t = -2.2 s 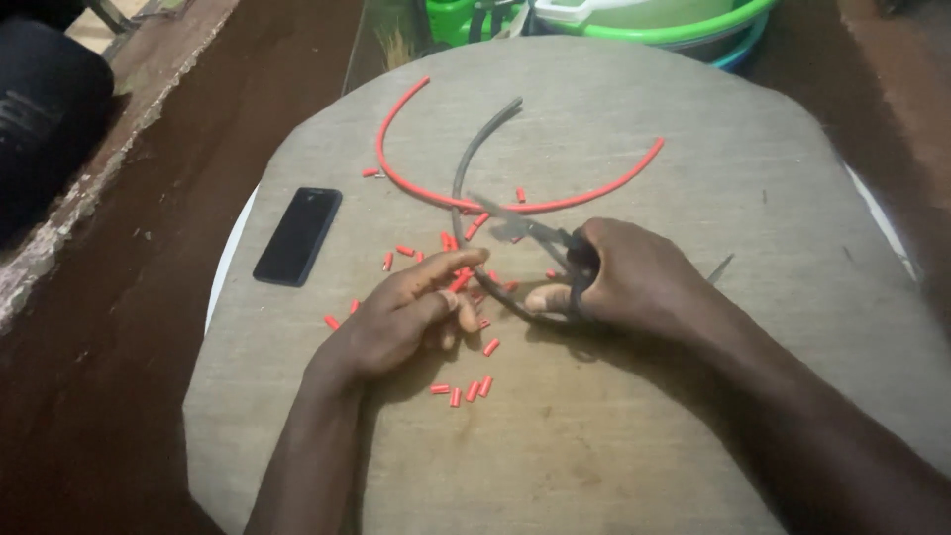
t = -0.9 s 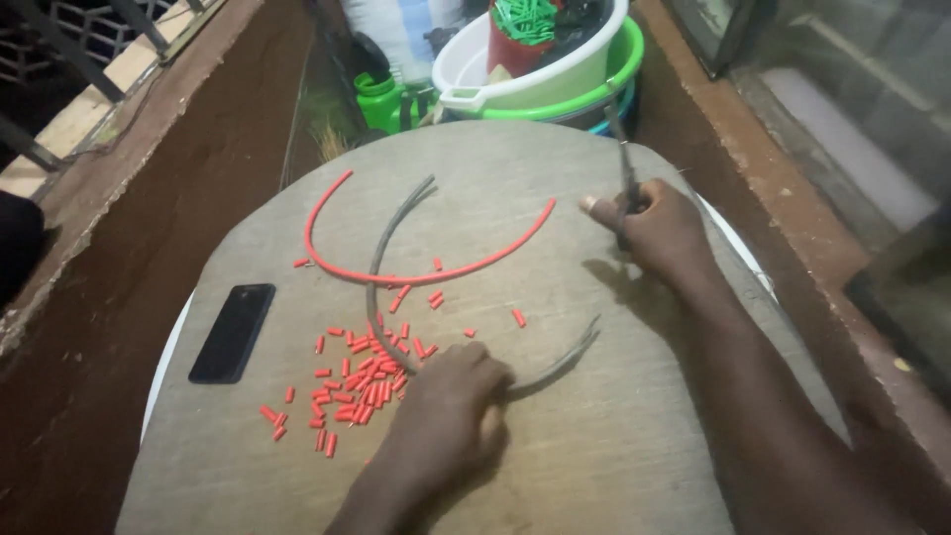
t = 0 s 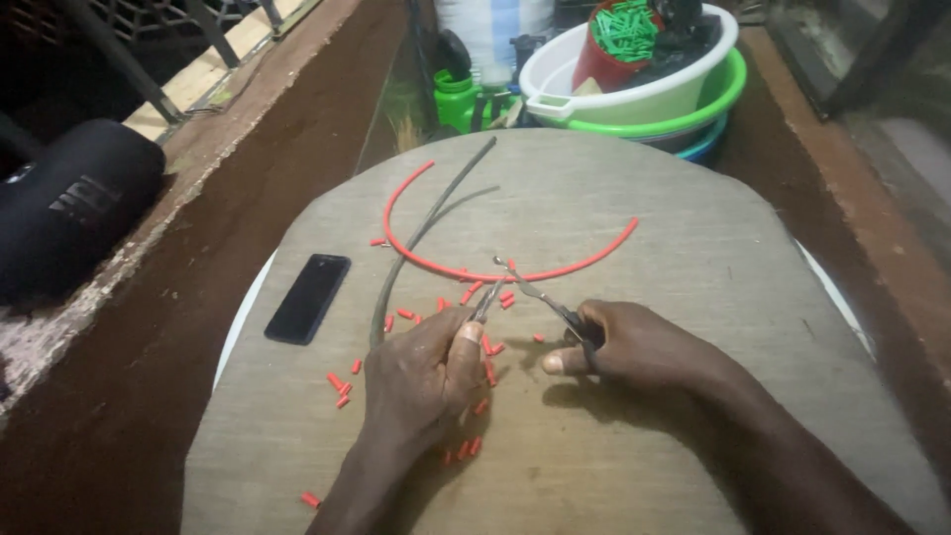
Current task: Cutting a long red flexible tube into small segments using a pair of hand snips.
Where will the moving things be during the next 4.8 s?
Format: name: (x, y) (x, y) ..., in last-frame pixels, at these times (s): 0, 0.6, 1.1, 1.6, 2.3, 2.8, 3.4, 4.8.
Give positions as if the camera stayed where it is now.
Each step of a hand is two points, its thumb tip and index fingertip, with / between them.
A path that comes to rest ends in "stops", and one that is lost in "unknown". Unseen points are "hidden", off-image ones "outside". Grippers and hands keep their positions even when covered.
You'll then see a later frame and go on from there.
black-handled scissors: (559, 311) (525, 344) (505, 354) (500, 356) (512, 350) (529, 328) (522, 343) (499, 352)
long grey tube: (379, 312) (365, 310) (362, 307) (366, 304) (369, 303) (361, 290) (378, 294) (376, 293)
left hand: (465, 328)/(465, 354) (470, 342)/(466, 362) (450, 336)/(436, 363) (448, 339)/(432, 375) (452, 351)/(479, 377) (448, 319)/(463, 299) (470, 341)/(469, 350) (448, 338)/(432, 369)
right hand: (543, 363)/(574, 356) (520, 413)/(549, 393) (477, 403)/(537, 395) (472, 411)/(540, 404) (491, 407)/(528, 391) (507, 394)/(555, 373) (508, 417)/(549, 388) (472, 404)/(532, 398)

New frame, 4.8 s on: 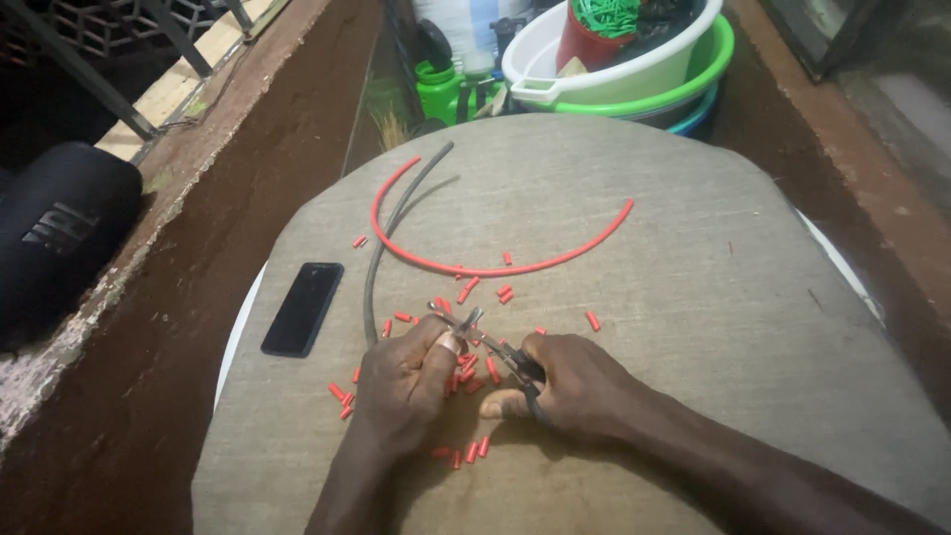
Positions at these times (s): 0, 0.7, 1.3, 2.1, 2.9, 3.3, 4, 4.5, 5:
black-handled scissors: (499, 351) (516, 333) (525, 333) (510, 348) (503, 351) (500, 354) (504, 356) (499, 357) (524, 320)
left hand: (446, 341)/(432, 374) (446, 346)/(468, 323) (442, 327)/(460, 317) (467, 343)/(481, 355) (459, 344)/(445, 372) (451, 352)/(438, 383) (459, 349)/(448, 383) (444, 363)/(437, 393) (444, 346)/(466, 334)
right hand: (475, 407)/(537, 395) (514, 407)/(552, 378) (518, 408)/(551, 377) (497, 431)/(545, 394) (486, 416)/(534, 392) (497, 400)/(537, 399) (504, 411)/(541, 426) (513, 394)/(536, 398) (517, 375)/(552, 371)

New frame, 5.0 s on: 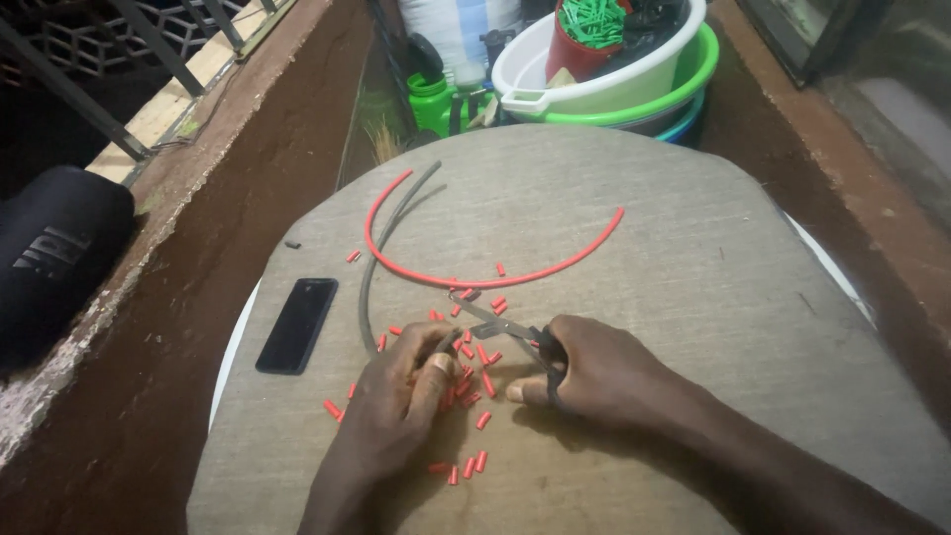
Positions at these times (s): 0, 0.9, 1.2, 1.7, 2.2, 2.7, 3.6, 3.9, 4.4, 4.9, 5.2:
black-handled scissors: (519, 333) (512, 362) (504, 360) (504, 369) (497, 366) (497, 371) (507, 344) (509, 345) (507, 363) (502, 364) (496, 365)
left hand: (439, 361)/(461, 348) (467, 360)/(468, 376) (453, 356)/(455, 372) (460, 362)/(455, 392) (464, 355)/(454, 396) (458, 367)/(483, 404) (426, 375)/(462, 337) (433, 346)/(451, 320) (459, 366)/(456, 390) (455, 365)/(446, 394) (444, 362)/(431, 394)
right hand: (513, 388)/(548, 384) (498, 450)/(557, 401) (482, 434)/(540, 407) (487, 444)/(534, 411) (482, 422)/(532, 405) (481, 443)/(521, 416) (491, 413)/(535, 391) (492, 414)/(528, 393) (493, 447)/(525, 402) (486, 452)/(536, 400) (487, 419)/(534, 408)

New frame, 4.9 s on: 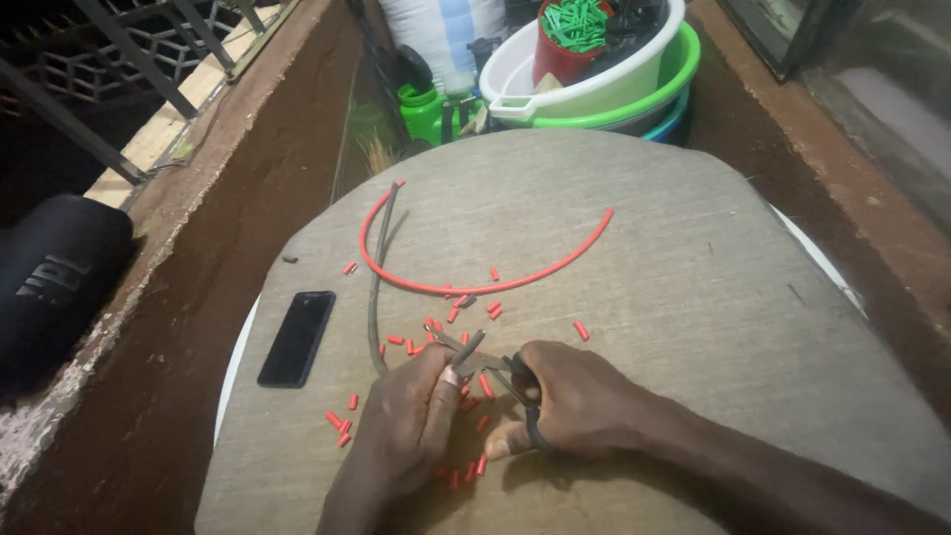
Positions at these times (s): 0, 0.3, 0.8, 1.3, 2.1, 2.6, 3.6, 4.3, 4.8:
black-handled scissors: (498, 367) (492, 369) (495, 367) (489, 371) (507, 354) (504, 365) (499, 370) (490, 373) (516, 330)
long grey tube: (373, 312) (370, 312) (369, 312) (367, 312) (360, 313) (368, 315) (365, 320) (359, 320) (355, 323)
left hand: (452, 370)/(444, 399) (441, 367)/(430, 400) (451, 376)/(454, 400) (442, 380)/(423, 410) (447, 353)/(462, 328) (462, 366)/(468, 380) (459, 374)/(446, 402) (451, 373)/(450, 406) (444, 379)/(471, 349)
right hand: (485, 455)/(533, 401) (485, 422)/(530, 409) (495, 423)/(522, 406) (495, 420)/(528, 413) (496, 431)/(541, 391) (495, 456)/(542, 404) (480, 460)/(530, 404) (478, 416)/(536, 412) (500, 393)/(549, 376)

